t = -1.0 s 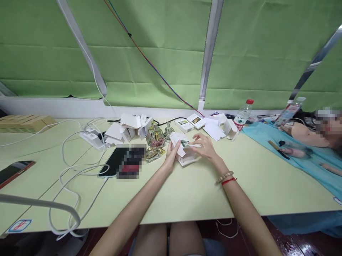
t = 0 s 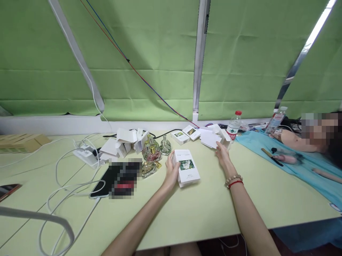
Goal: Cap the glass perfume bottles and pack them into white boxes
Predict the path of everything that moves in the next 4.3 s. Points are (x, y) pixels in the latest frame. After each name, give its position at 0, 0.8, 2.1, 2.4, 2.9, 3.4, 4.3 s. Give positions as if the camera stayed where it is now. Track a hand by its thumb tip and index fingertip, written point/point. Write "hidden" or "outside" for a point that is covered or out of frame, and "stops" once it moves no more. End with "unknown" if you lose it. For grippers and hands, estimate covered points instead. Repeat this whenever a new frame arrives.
white box with dark green picture: (186, 166) (189, 166) (194, 163) (183, 160) (186, 172) hidden hidden
flat white cardboard insert: (211, 139) (195, 147) (199, 136) (192, 143) (184, 160) (184, 164) hidden
white box with printed text: hidden (217, 148) (217, 148) (217, 148) (217, 148) (206, 147) (178, 158)
left hand: (178, 162)/(174, 151) (186, 162)/(185, 158) (189, 164)/(185, 159) (177, 156)/(168, 153) (181, 158)/(171, 156) (181, 159)/(181, 155) (173, 155)/(177, 154)
right hand: (217, 142)/(216, 143) (200, 147)/(200, 147) (202, 143)/(203, 145) (196, 150)/(197, 145) (196, 151)/(195, 152) (210, 153)/(214, 144) (181, 175)/(173, 171)

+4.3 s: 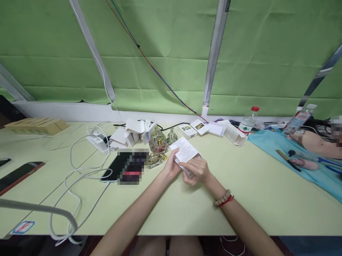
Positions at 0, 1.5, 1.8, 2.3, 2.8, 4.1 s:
white box with printed text: (185, 152) (194, 155) (191, 158) (198, 160) (197, 159) hidden
white box with pink flower picture: (234, 133) (196, 135) (187, 143) (189, 150) (190, 151) (188, 163)
folded white cardboard insert: (215, 129) (215, 129) (215, 129) (215, 129) (212, 127) (201, 155)
left hand: (179, 148)/(183, 147) (186, 148)/(191, 150) (173, 143)/(187, 145) (178, 145)/(186, 145) (178, 145)/(188, 148) (183, 149)/(180, 145)
right hand: (186, 169)/(178, 164) (196, 132)/(195, 131) (194, 156)/(188, 152) (196, 142)/(188, 136) (214, 131)/(213, 128) (189, 142)/(189, 146)

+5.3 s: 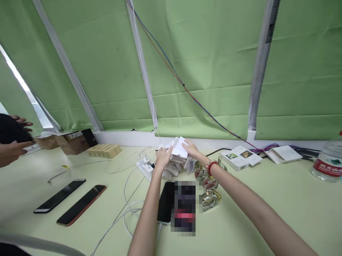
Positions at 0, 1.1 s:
folded white cardboard insert: (181, 147) (194, 147)
left hand: (173, 146)/(172, 149) outside/(270, 254)

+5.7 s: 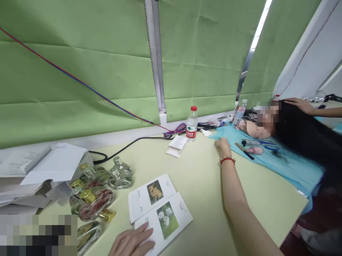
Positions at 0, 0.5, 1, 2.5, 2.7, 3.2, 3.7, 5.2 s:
white box with white flowers on green: hidden hidden (158, 227) outside outside outside outside outside
white box with yellow flower picture: (152, 195) (152, 195) (152, 195) (149, 200) (149, 197) (131, 218) (146, 214) (142, 205)
crumpled white tissue: (206, 133) (205, 134) (214, 127) (212, 153) stops
right hand: (217, 140)/(217, 139) (205, 139)/(205, 134) (211, 133)/(211, 131) (177, 177)/(174, 173) (170, 186)/(169, 175) (159, 214)/(153, 191) (162, 207)/(158, 187) (160, 200)/(161, 181)

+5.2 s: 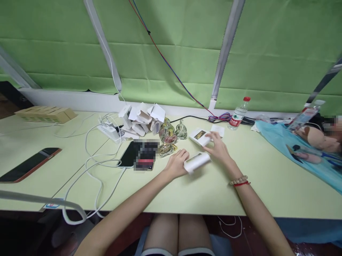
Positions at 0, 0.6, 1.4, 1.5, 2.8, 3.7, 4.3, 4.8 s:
white box with white flowers on green: (197, 163) (215, 158) stops
yellowish glass perfume bottle with gold cap: (167, 150) (170, 151) (175, 153) (177, 154) (184, 142) (180, 139) stops
left hand: (192, 165)/(189, 160) (178, 153)/(178, 145) (179, 156)/(177, 150) (181, 157)/(179, 150) (164, 141)/(164, 138) (148, 129)/(140, 122) (151, 117)/(145, 113) (154, 113)/(156, 110)
right hand: (203, 146)/(206, 136) (189, 155)/(187, 156) (177, 139)/(178, 140) (174, 142)/(175, 143) (184, 145)/(187, 136) (184, 150)/(182, 149) (183, 150)/(182, 150) (183, 150)/(182, 146)

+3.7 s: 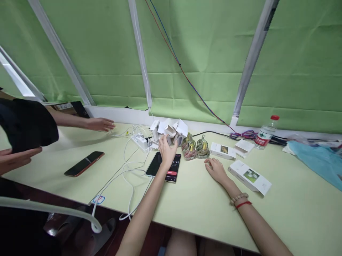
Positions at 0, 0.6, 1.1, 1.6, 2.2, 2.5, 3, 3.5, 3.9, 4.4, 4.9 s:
bunch of white cartons and inserts: (163, 134) (166, 135) (163, 139) (163, 139) (164, 138) (165, 137) (166, 133) (172, 118) (196, 126) (214, 150) (221, 155)
left hand: (176, 141)/(169, 134) (177, 130)/(172, 125) (180, 127)/(181, 123) (196, 119)/(195, 113) (172, 135)/(159, 131) (170, 136)/(160, 131) (168, 130)/(163, 127) (164, 117)/(161, 115) (186, 127)/(183, 123) (198, 151)/(200, 147) (208, 160)/(207, 154)
right hand: (207, 164)/(205, 163) (206, 163)/(204, 164) (206, 163)/(204, 160) (206, 163)/(204, 162) (206, 163)/(204, 162) (206, 163)/(204, 161) (207, 163)/(206, 162) (207, 163)/(205, 161) (216, 150)/(210, 150) (223, 148)/(218, 149) (232, 147)/(224, 148)

